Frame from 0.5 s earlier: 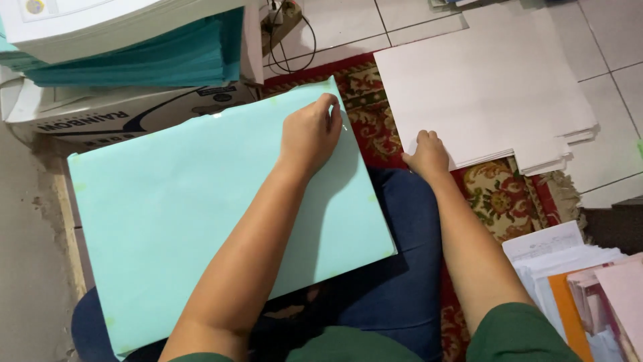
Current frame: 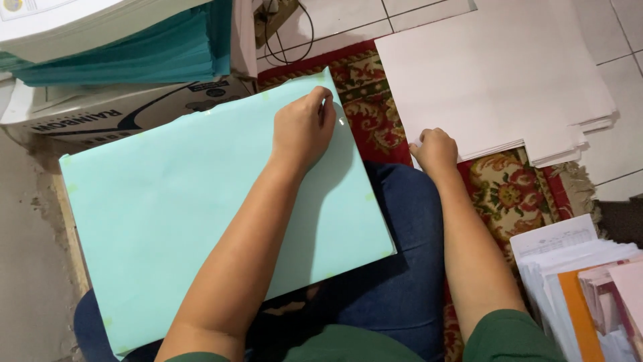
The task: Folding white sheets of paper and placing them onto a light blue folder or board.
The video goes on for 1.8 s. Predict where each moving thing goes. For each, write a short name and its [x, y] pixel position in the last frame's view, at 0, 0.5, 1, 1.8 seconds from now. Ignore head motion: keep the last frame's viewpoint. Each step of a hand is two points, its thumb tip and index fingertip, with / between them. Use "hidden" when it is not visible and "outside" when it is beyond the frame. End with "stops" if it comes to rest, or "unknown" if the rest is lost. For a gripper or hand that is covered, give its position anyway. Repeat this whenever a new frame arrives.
right hand: [414, 146]/[422, 141] [435, 137]/[433, 141] [432, 154]/[436, 142] [413, 170]/[432, 144]

